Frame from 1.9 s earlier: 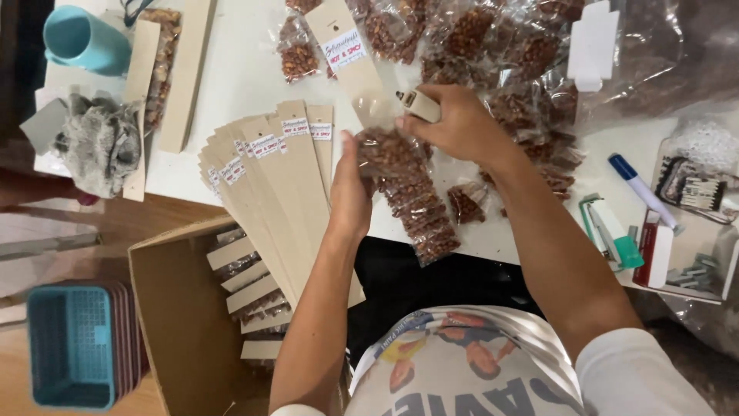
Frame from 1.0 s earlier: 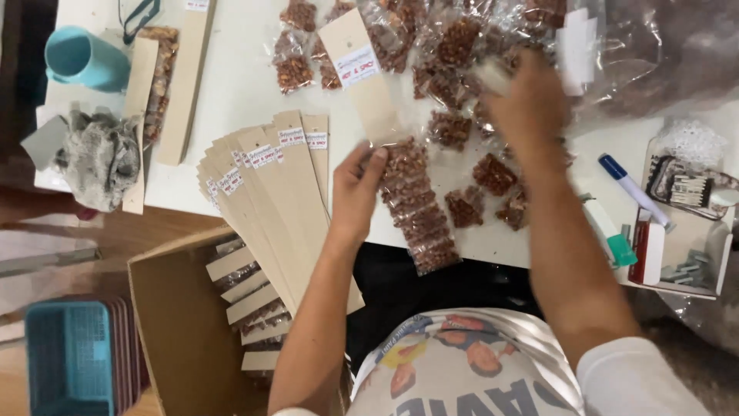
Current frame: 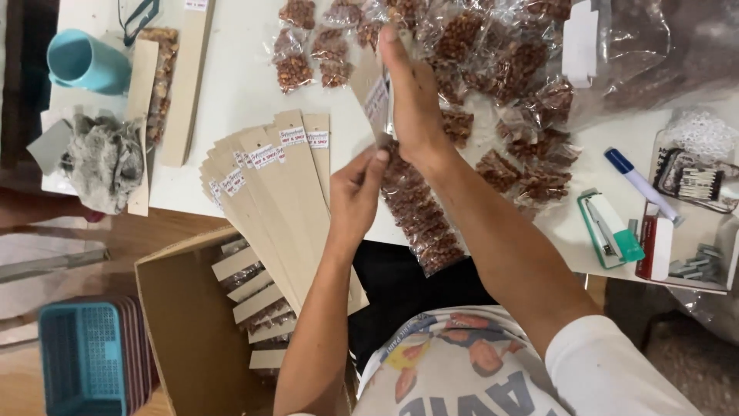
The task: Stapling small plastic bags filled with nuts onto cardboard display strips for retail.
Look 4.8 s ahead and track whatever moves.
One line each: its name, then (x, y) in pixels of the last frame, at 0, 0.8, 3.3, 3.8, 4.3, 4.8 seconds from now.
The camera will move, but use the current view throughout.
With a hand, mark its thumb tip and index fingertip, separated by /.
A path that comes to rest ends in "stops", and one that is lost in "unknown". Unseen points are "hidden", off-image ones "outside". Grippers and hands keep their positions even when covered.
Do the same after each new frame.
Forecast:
beige stapler: (393, 87) (460, 50) outside (450, 36) (478, 117) (438, 147)
labeled cardboard strip: (398, 156) (379, 154) hidden hidden hidden hidden
labeled cardboard strip: (309, 196) (309, 196) (309, 196) (328, 187) (317, 196) (245, 123)
small bag of nuts: hidden hidden (401, 151) (401, 151) (401, 151) (411, 135)
left hand: (385, 156)/(392, 140) (354, 139)/(355, 124) (284, 272)/(264, 259) (350, 262)/(309, 245) (321, 282)/(302, 274) (319, 221)/(323, 218)
right hand: (389, 40)/(390, 100) (408, 74)/(413, 73) outside (444, 63)/(435, 8) (445, 120)/(447, 127) (438, 155)/(442, 132)

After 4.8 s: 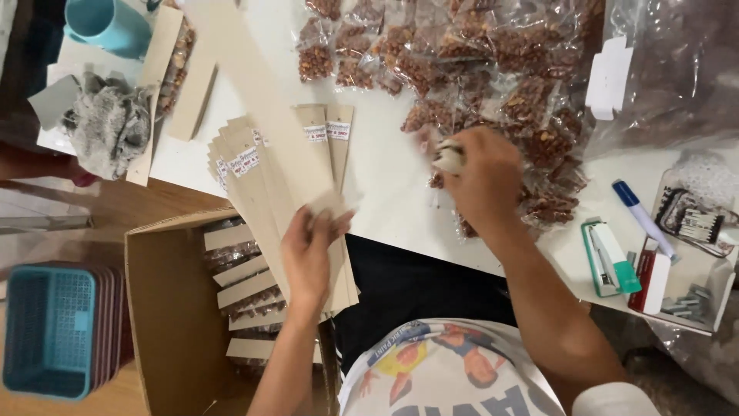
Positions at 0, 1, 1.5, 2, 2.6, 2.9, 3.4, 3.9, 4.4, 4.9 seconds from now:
beige stapler: (449, 157) (463, 108) (408, 151) (406, 215) (444, 112) (495, 108) (493, 110) (428, 121) (459, 139) (451, 159)
labeled cardboard strip: (268, 104) (386, 70) (347, 73) (373, 67) (435, 62) (357, 62) (300, 71) (377, 76) (413, 100) (382, 92)
small bag of nuts: (427, 141) (409, 185) (390, 198) (392, 179) (420, 178) (408, 194) hidden hidden hidden hidden
small bag of nuts: hidden hidden hidden hidden hidden hidden hidden (404, 186) (424, 209) hidden
left hand: (322, 215)/(326, 212) (393, 169)/(403, 162) (384, 180)/(383, 164) (379, 148)/(390, 161) (418, 171)/(424, 185) (385, 158)/(392, 153) (345, 159)/(333, 154) (384, 162)/(401, 170) (406, 187)/(418, 199) (388, 169)/(390, 164)
right hand: (447, 165)/(455, 143) (452, 106)/(422, 115) (418, 149)/(411, 131) (388, 187)/(397, 185) (450, 83)/(432, 127) (496, 117)/(514, 92) (481, 108)/(493, 106) (400, 133)/(415, 125) (427, 150)/(440, 149) (428, 185)/(428, 170)

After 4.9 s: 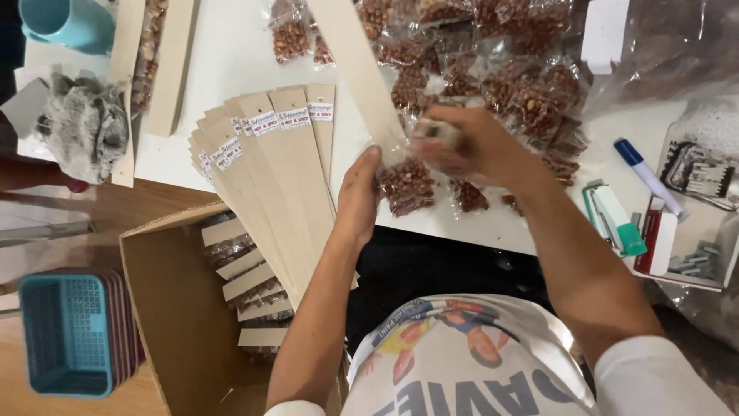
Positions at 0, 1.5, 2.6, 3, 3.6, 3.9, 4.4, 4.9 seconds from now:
beige stapler: (439, 133) (431, 109) (437, 104) (418, 79) (430, 110) (407, 164) (422, 56) (498, 157)
labeled cardboard strip: (357, 67) (376, 66) (377, 78) (375, 83) (361, 89) (366, 84) (377, 89) (368, 100)
left hand: (375, 149)/(378, 143) (383, 126)/(403, 128) (366, 131)/(391, 125) (377, 132)/(370, 169) (370, 131)/(363, 165) (354, 118)/(374, 113) (374, 132)/(390, 129) (370, 125)/(365, 121)
right hand: (417, 163)/(416, 147) (415, 118)/(428, 113) (417, 123)/(429, 80) (387, 94)/(397, 93) (453, 112)/(443, 95) (400, 121)/(406, 123) (412, 22)/(387, 54) (517, 166)/(519, 125)

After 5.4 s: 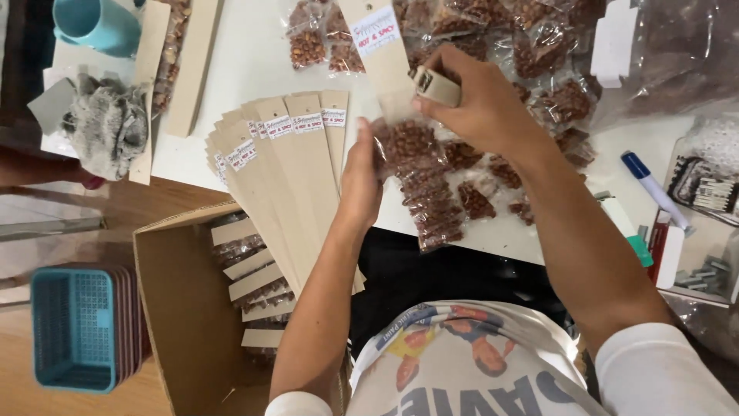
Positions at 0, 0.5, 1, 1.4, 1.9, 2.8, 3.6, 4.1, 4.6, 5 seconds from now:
beige stapler: (436, 86) (432, 70) (496, 78) (428, 58) (403, 58) (413, 61) (478, 98) (507, 110) (490, 52) (477, 6)
labeled cardboard strip: (395, 104) (416, 117) (393, 132) (400, 128) (400, 148) (410, 155) (143, 344) (246, 254) hidden hidden
left hand: (361, 122)/(403, 115) (413, 143)/(411, 125) (373, 126)/(367, 114) (384, 114)/(389, 144) (375, 125)/(379, 154) (383, 128)/(399, 120) (89, 352)/(123, 338) (256, 247)/(267, 243) (272, 258)/(266, 247) (343, 253)/(299, 227)
right hand: (415, 106)/(427, 83) (439, 26)/(421, 80) (463, 98)/(466, 120) (392, 69)/(410, 69) (374, 58)/(399, 63) (406, 23)/(391, 52) (480, 131)/(444, 60) (500, 75)/(492, 85) unknown

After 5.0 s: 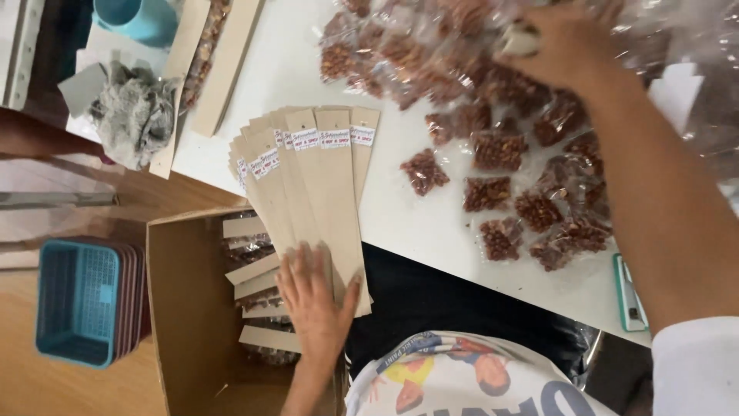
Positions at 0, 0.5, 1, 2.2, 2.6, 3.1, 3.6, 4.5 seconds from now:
beige stapler: (520, 40) (399, 229) (419, 258) (422, 176) (440, 187) (441, 168) (425, 138) (473, 135)
labeled cardboard strip: (343, 208) (335, 213) (240, 147) (384, 108) (327, 97) (380, 102) (408, 95) (405, 84)
small bag of nuts: (424, 172) (424, 172) (408, 224) (399, 220) (385, 210) hidden hidden hidden
left hand: (352, 276)/(311, 247) (342, 277)/(315, 262) (322, 250)/(318, 244) (395, 214)/(374, 185) (366, 199)/(371, 201) (369, 176)/(402, 192) (408, 196)/(419, 189) (405, 173)/(416, 178)
right hand: (496, 61)/(513, 12) (425, 221)/(406, 204) (414, 245)/(423, 244) (438, 133)/(411, 158) (456, 190)/(451, 169) (418, 172)/(427, 175) (434, 102)/(418, 144) (440, 138)/(438, 139)

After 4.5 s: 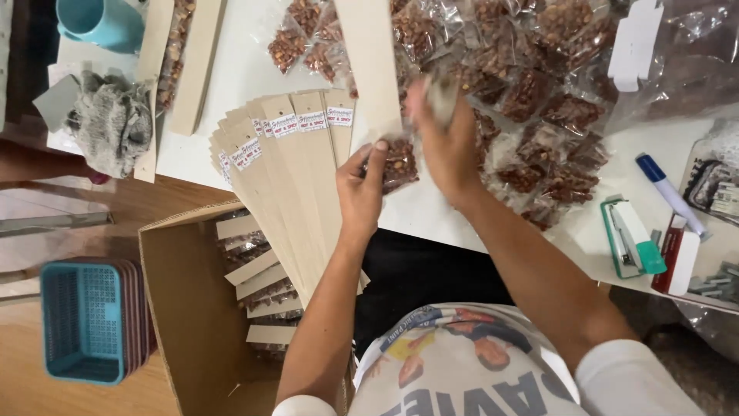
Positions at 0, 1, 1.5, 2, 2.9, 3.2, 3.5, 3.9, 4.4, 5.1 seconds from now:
beige stapler: (440, 95) (421, 110) (418, 102) (451, 100) (419, 97) (414, 119) (507, 124) (459, 110) (373, 111) (382, 109)
labeled cardboard strip: (372, 58) (347, 57) (402, 61) (356, 67) (378, 84) (356, 82) (409, 104) (378, 101) (310, 110) (324, 113)
left hand: (381, 146)/(394, 151) (368, 140)/(390, 132) (407, 152)/(406, 169) (371, 138)/(377, 134) (409, 162)/(411, 169) (389, 153)/(383, 184) (413, 182)/(430, 178) (394, 184)/(401, 191) (353, 190)/(357, 192) (360, 186)/(367, 185)
right hand: (408, 101)/(407, 104) (400, 119)/(409, 120) (424, 44)/(418, 92) (428, 112)/(436, 111) (409, 59)/(406, 113) (388, 141)/(410, 71) (581, 88)/(521, 102) (710, 187)/(707, 182) (701, 276)/(722, 242) (731, 237)/(727, 223)

